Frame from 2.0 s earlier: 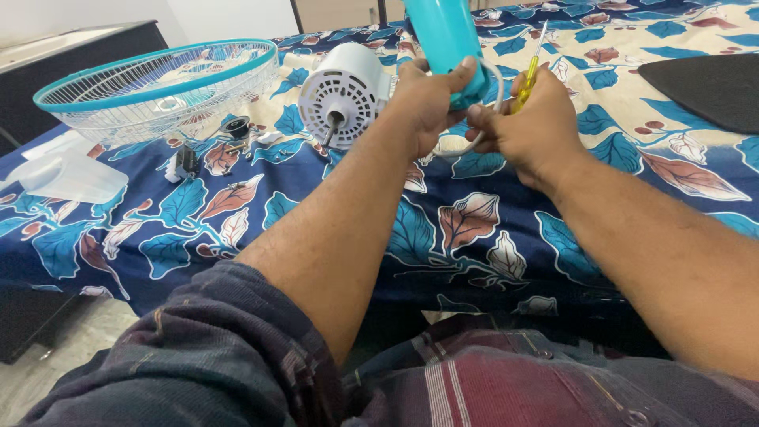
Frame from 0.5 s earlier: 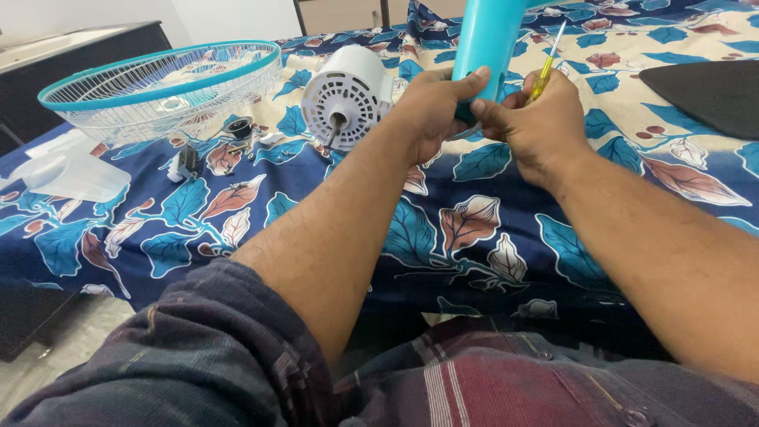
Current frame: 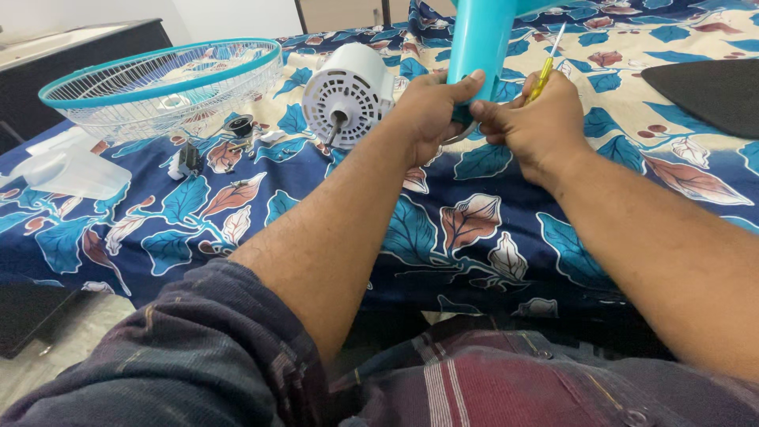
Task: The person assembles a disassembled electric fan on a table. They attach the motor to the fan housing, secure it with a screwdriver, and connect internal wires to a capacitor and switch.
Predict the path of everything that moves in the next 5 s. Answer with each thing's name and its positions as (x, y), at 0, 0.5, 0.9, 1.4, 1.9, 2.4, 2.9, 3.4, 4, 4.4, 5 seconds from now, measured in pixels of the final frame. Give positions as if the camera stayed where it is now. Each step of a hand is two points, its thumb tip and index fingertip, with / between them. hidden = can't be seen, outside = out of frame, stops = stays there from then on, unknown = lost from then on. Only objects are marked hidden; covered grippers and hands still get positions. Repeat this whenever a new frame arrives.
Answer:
teal plastic fan stand: (484, 38) (594, 20) (622, 29) (649, 38) (666, 41) (666, 34) (637, 42) (607, 59) (613, 54) (613, 54) (606, 59)
yellow screwdriver: (546, 71) (576, 74) (613, 69) (622, 75) (613, 80) (618, 81) (598, 83) (505, 124) hidden hidden (706, 157)
white motor cable with colored wires: (463, 134) (486, 143) (489, 147) (497, 121) (471, 92) (467, 113) hidden hidden (426, 120) (423, 132) (423, 132)
left hand: (480, 73)/(482, 81) (506, 98)/(502, 82) (465, 178)/(453, 114) (482, 128)/(476, 126) (503, 117)/(467, 68) (453, 100)/(457, 100) (466, 96)/(458, 103) (450, 75)/(437, 90) (412, 100)/(416, 110) (342, 88)/(313, 87) (382, 118)/(330, 47)
right hand: (476, 103)/(516, 90) (584, 14)/(575, 31) (577, 45)/(591, 42) (597, 41)/(629, 44) (580, 44)/(602, 40) (584, 44)/(602, 42) (551, 60)/(568, 58) (500, 95)/(490, 114) (573, 37)/(611, 9) (620, 42)/outside (642, 60)/(643, 31)

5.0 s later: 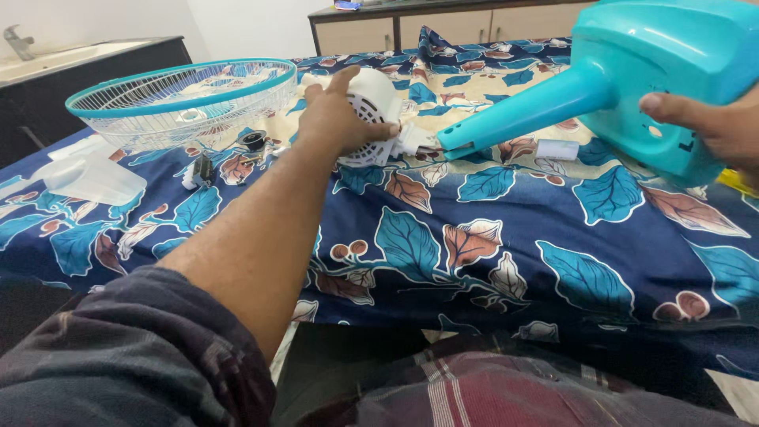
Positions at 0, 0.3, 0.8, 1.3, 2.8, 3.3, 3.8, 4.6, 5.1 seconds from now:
teal plastic fan stand: (617, 89) (608, 75) (591, 72) (568, 72) (563, 56) (497, 25) (475, 21) (512, 16) (505, 38)
white fan motor: (371, 113) (352, 116) (350, 118) (348, 119) (350, 82) (360, 51) (362, 38) (403, 39) (403, 39)
white motor cable with colored wires: (435, 148) (435, 148) (435, 148) (435, 148) (435, 148) (435, 148) (435, 148) (435, 148) (539, 46)
left hand: (397, 136)/(351, 67) (371, 118)/(326, 86) (367, 120)/(322, 92) (366, 120)/(323, 93) (358, 80)/(336, 92) (365, 48)/(357, 47) (361, 36)/(357, 35) (471, 48)/(472, 45) (481, 104)/(471, 88)
right hand: (652, 92)/(652, 65) (631, 76)/(661, 35) (613, 73)/(663, 24) (585, 77)/(603, 63) (571, 54)/(593, 52) (493, 38)/(511, 16) (455, 44)/(480, 17) (482, 65)/(486, 42) (563, 86)/(575, 55)

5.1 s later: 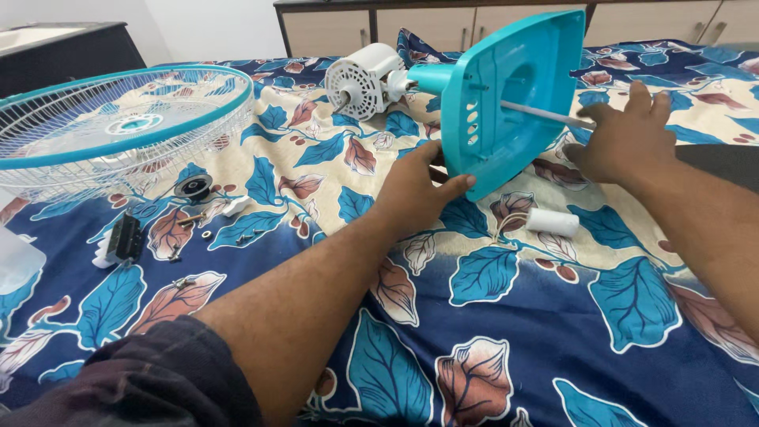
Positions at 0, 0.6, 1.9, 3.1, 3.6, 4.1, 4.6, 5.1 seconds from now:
white motor cable with colored wires: (551, 115) (527, 141) (517, 131) (519, 131) (531, 140) (520, 145) stops
left hand: (473, 184)/(458, 154) (460, 155)/(412, 92) (529, 145)/(534, 163) (523, 126)/(533, 134) (541, 165)/(548, 175) (512, 192)/(511, 193) (532, 194)/(521, 206) (534, 191)/(518, 204)
right hand: (571, 150)/(586, 112) (551, 157)/(525, 181) (545, 156)/(532, 176) (540, 150)/(528, 169) (557, 164)/(543, 187) (542, 188)/(535, 194) (537, 190)/(525, 189) (537, 184)/(524, 185)

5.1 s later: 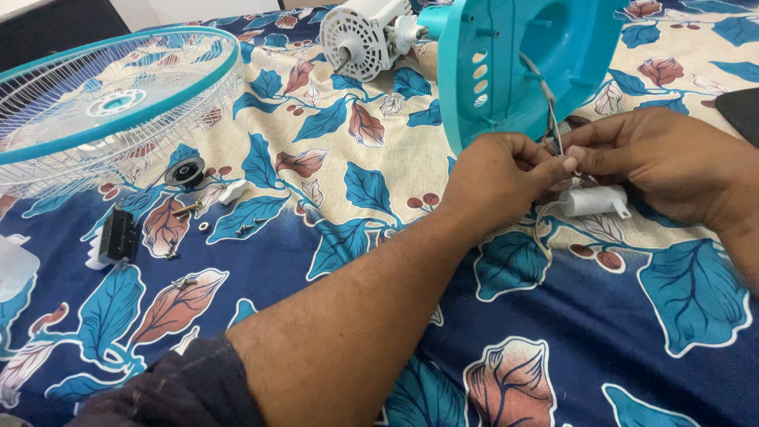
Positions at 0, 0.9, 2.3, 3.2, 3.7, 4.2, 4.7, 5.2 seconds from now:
white motor cable with colored wires: (550, 104) (547, 110) (565, 112) (560, 111) (575, 107) (573, 106) (576, 99) (563, 109)
left hand: (575, 163)/(552, 179) (547, 144)/(539, 169) (554, 170)/(550, 179) (567, 173)/(546, 196) (576, 189)/(548, 199) (577, 176)/(555, 183) (559, 178)/(547, 186) (546, 149)/(548, 164)
right hand: (575, 153)/(557, 153) (574, 152)/(560, 159) (582, 144)/(569, 146) (571, 158)/(565, 151) (584, 131)/(580, 140) (580, 132)/(575, 138) (585, 135)/(579, 137) (573, 147)/(551, 144)

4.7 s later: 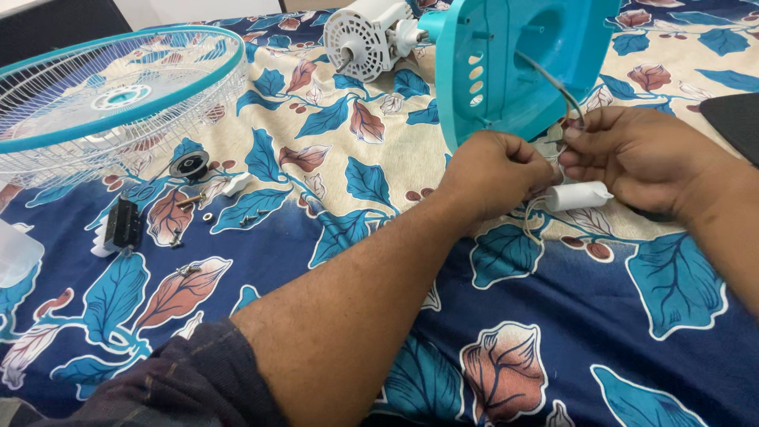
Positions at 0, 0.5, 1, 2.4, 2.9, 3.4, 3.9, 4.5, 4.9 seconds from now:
white motor cable with colored wires: (568, 100) (556, 108) (553, 107) (545, 108) (546, 108) (538, 111) (550, 100) (555, 107) (554, 108)
left hand: (551, 173)/(540, 182) (540, 147)/(542, 162) (546, 152)/(541, 160) (547, 147)/(536, 173) (548, 150)/(537, 169) (550, 157)/(539, 181) (559, 156)/(545, 178) (544, 159)/(540, 177) (558, 181)/(537, 185)
right hand: (577, 135)/(570, 137) (565, 145)/(544, 142) (569, 132)/(551, 142) (562, 137)/(551, 150) (560, 140)/(548, 151) (564, 135)/(550, 148) (565, 130)/(550, 142) (585, 131)/(589, 147) (595, 121)/(585, 140)

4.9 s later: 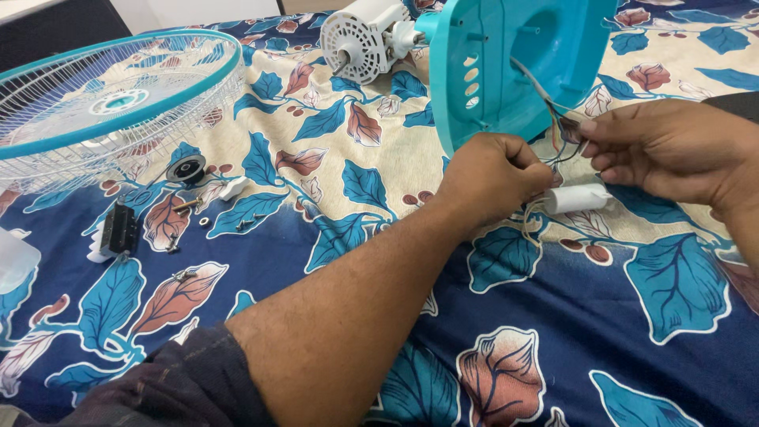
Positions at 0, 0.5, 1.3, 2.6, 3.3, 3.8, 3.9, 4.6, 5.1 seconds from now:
left hand: (557, 181)/(536, 186) (548, 149)/(551, 157) (554, 179)/(539, 181) (547, 151)/(544, 163) (540, 151)/(539, 177) (549, 166)/(543, 181) (548, 169)/(543, 182) (550, 151)/(540, 179) (524, 137)/(531, 160)
right hand: (594, 120)/(583, 139) (579, 129)/(571, 147) (579, 128)/(573, 135) (563, 136)/(552, 134) (571, 135)/(557, 124) (563, 134)/(550, 126) (560, 138)/(550, 127) (564, 146)/(551, 130) (609, 127)/(599, 105)

